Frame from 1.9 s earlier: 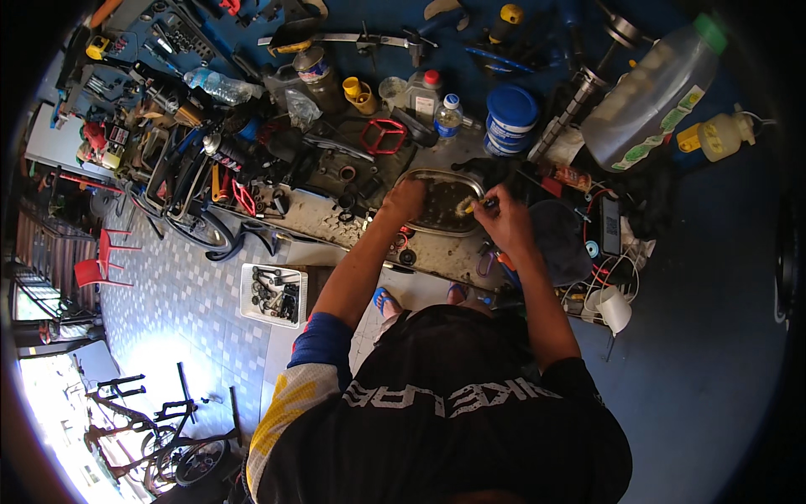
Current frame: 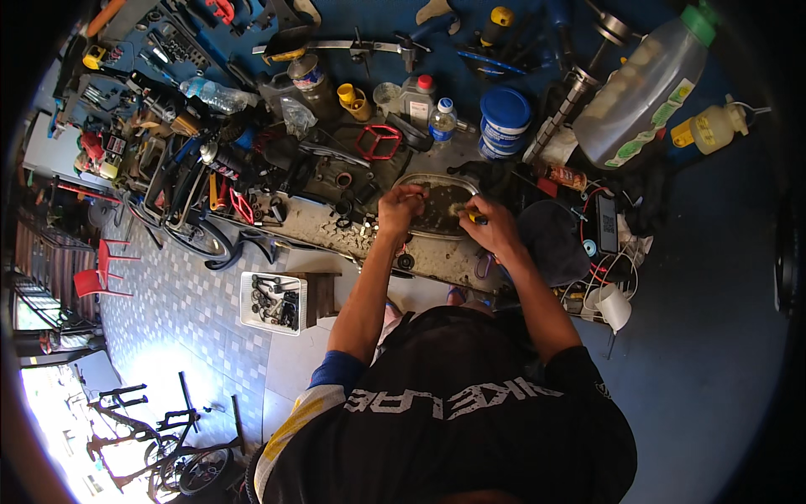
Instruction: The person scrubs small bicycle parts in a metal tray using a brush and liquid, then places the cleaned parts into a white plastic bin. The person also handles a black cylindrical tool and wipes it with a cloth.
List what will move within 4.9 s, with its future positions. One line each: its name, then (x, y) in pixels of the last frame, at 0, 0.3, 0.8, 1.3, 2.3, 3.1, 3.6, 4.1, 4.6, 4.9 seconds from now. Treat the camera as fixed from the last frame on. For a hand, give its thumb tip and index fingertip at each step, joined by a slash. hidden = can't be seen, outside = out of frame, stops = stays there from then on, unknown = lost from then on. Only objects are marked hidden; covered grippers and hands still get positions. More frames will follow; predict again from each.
yellow-handled brush: (474, 217) (471, 209) (451, 198) (462, 203) (466, 202) (455, 217) stops
air blow gun with hose: hidden hidden hidden hidden hidden hidden (366, 249) (343, 250) (292, 378) (284, 380)
small metal bicycle part: (419, 197) (416, 194) (414, 189) (417, 188) (411, 191) (327, 305) (288, 363) (283, 390) (285, 374) (285, 375)
left hand: (418, 197)/(418, 189) (414, 195)/(414, 182) (411, 198)/(407, 179) (414, 195)/(414, 182) (412, 196)/(410, 182) (414, 206)/(408, 201) (290, 356)/(289, 354) (279, 387)/(279, 383) (277, 374)/(278, 370) (277, 374)/(278, 370)
right hand: (461, 217)/(470, 208) (459, 208)/(466, 204) (439, 193)/(447, 194) (452, 202)/(462, 199) (453, 202)/(460, 198) (452, 280)/(444, 267) (355, 263)/(365, 252) (331, 260)/(331, 247) (293, 386)/(299, 372) (289, 387)/(294, 376)

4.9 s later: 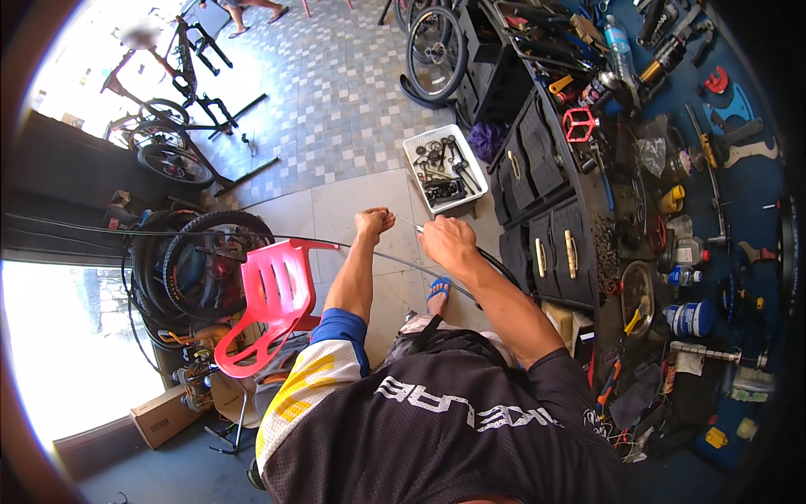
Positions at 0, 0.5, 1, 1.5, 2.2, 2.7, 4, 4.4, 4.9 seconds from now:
yellow-handled brush: (633, 319) (633, 319) (633, 319) (633, 319) (633, 319) (633, 319) (652, 312) (642, 312) (649, 317)
air blow gun with hose: (424, 231) (429, 231) (483, 274) (549, 305) (572, 336) (563, 334) (585, 335) stops
small metal bicycle part: (388, 218) (388, 211) (412, 222) (429, 194) (593, 239) hidden hidden hidden hidden
left hand: (385, 209)/(388, 208) (390, 210)/(392, 206) (414, 217)/(414, 213) (434, 194)/(427, 189) (596, 241)/(598, 236) (613, 295)/(623, 277) (630, 278)/(632, 270) (630, 279)/(631, 277) (632, 276)/(641, 269)
right hand: (421, 240)/(434, 240) (429, 240)/(442, 242) (478, 277)/(487, 278) (545, 319)/(553, 316) (565, 333)/(558, 334) (558, 349)/(555, 356) (656, 310)/(655, 313) (644, 302)/(645, 306) (652, 302)/(646, 307)

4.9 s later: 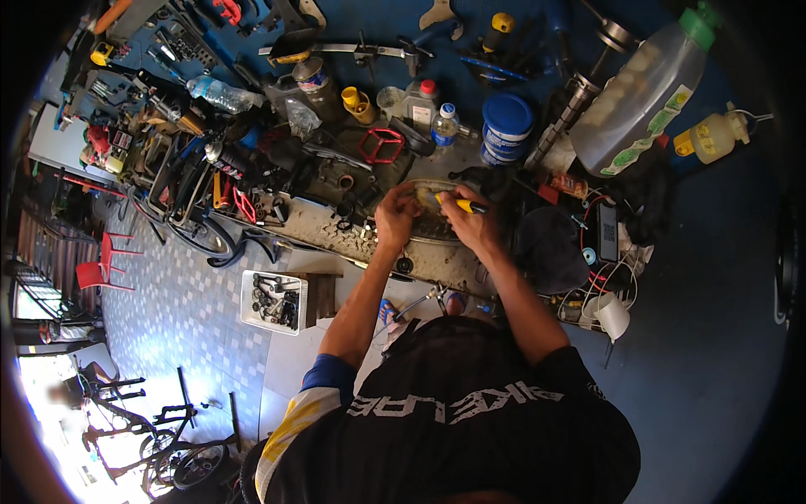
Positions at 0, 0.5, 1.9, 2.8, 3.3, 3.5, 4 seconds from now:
right hand: (441, 197)/(447, 205) (438, 201)/(448, 208) (431, 202)/(445, 206) (456, 205)/(460, 209) (439, 200)/(447, 204) (438, 200)/(445, 203) (436, 208)/(442, 202)

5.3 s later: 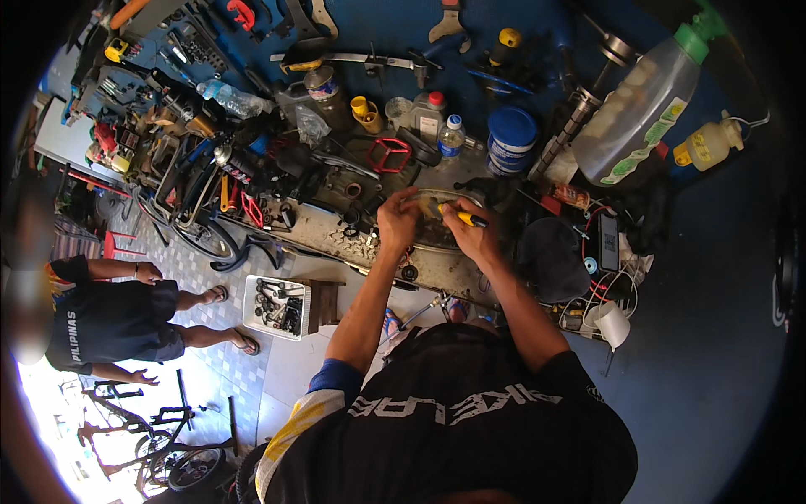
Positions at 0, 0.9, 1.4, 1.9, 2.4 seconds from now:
yellow-handled brush: (462, 217) (460, 239) stops
small metal bicycle part: (417, 202) (427, 189) (419, 214) (326, 351) (321, 378)
left hand: (417, 208)/(413, 192) (430, 195)/(429, 187) (425, 222)/(424, 216) (323, 350)/(324, 349) (316, 373)/(317, 369)
right hand: (444, 210)/(450, 214) (493, 251)/(487, 237) (488, 319)/(484, 313) (432, 302)/(442, 288) (429, 277)/(431, 272)

